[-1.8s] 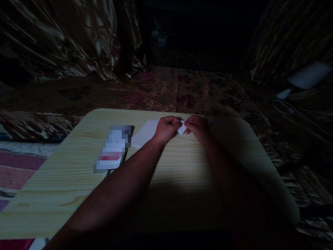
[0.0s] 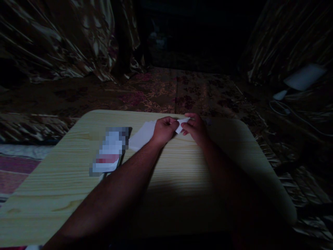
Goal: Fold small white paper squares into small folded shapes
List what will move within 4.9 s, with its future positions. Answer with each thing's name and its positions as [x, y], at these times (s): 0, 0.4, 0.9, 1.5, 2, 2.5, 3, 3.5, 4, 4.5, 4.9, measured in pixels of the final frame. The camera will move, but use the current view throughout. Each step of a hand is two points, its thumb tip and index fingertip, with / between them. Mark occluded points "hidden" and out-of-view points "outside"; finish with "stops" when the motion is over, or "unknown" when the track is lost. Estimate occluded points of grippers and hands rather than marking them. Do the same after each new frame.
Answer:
small folded white paper: [181, 125] [179, 121] [179, 121] [178, 121] [178, 120] [178, 119] [179, 119] [179, 119] [177, 118] [178, 117] [181, 124]
right hand: [181, 124]/[184, 118] [176, 127]/[179, 131] [176, 127]/[179, 131] [176, 130]/[178, 133] [176, 132]/[178, 134] [176, 131]/[178, 133] [176, 130]/[178, 132] [176, 130]/[179, 133] [179, 129]/[179, 129] [179, 127]/[180, 124] [181, 122]/[182, 117]

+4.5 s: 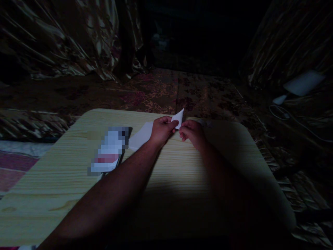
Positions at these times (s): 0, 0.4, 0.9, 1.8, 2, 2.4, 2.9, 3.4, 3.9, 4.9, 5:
small folded white paper: [178, 119] [181, 126] [181, 127] [181, 125] [180, 125] [181, 124] [181, 122] stops
left hand: [180, 122]/[176, 124] [184, 126]/[179, 127] [184, 127]/[179, 128] [183, 125]/[177, 127] [181, 124]/[177, 126] [181, 123]/[176, 126] stops
right hand: [180, 129]/[181, 125] [182, 124]/[183, 119] [182, 124]/[183, 124] [182, 123]/[188, 117] [179, 123]/[180, 126] [180, 128]/[180, 128] [177, 131]/[177, 132] [177, 131]/[177, 133] [176, 132]/[176, 132] [177, 127]/[178, 130] [177, 126]/[180, 130]

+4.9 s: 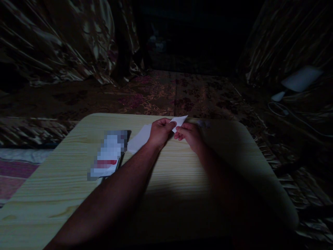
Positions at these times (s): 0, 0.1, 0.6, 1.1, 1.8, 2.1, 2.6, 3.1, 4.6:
small folded white paper: [179, 122] [179, 122] [179, 123] [179, 124] [181, 125] [180, 124] [179, 123] [179, 124] [176, 130]
right hand: [175, 128]/[177, 132] [176, 127]/[179, 131] [178, 125]/[182, 128] [181, 124]/[185, 127] [183, 122]/[188, 124] [190, 116]/[189, 124] [183, 123]/[184, 126] [183, 121]/[183, 128] [181, 129]/[178, 128]

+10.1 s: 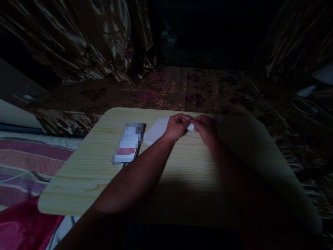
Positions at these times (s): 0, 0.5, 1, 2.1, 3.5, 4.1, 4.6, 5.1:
small folded white paper: [191, 126] [190, 124] [192, 124] [192, 122] [194, 121] stops
right hand: [192, 120]/[193, 123] [193, 120]/[194, 122] [195, 119]/[196, 121] [196, 118]/[196, 120] stops

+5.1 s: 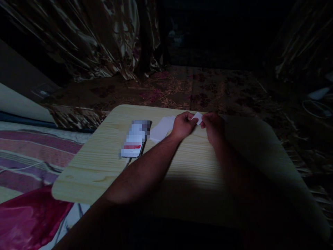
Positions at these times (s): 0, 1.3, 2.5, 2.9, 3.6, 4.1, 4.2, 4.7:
left hand: [198, 119]/[194, 121] [192, 117]/[192, 118] [199, 120]/[195, 118] [198, 123]/[197, 115] [199, 126]/[201, 113] [200, 126]/[199, 114] [200, 125]/[197, 116] [201, 127]/[198, 121]

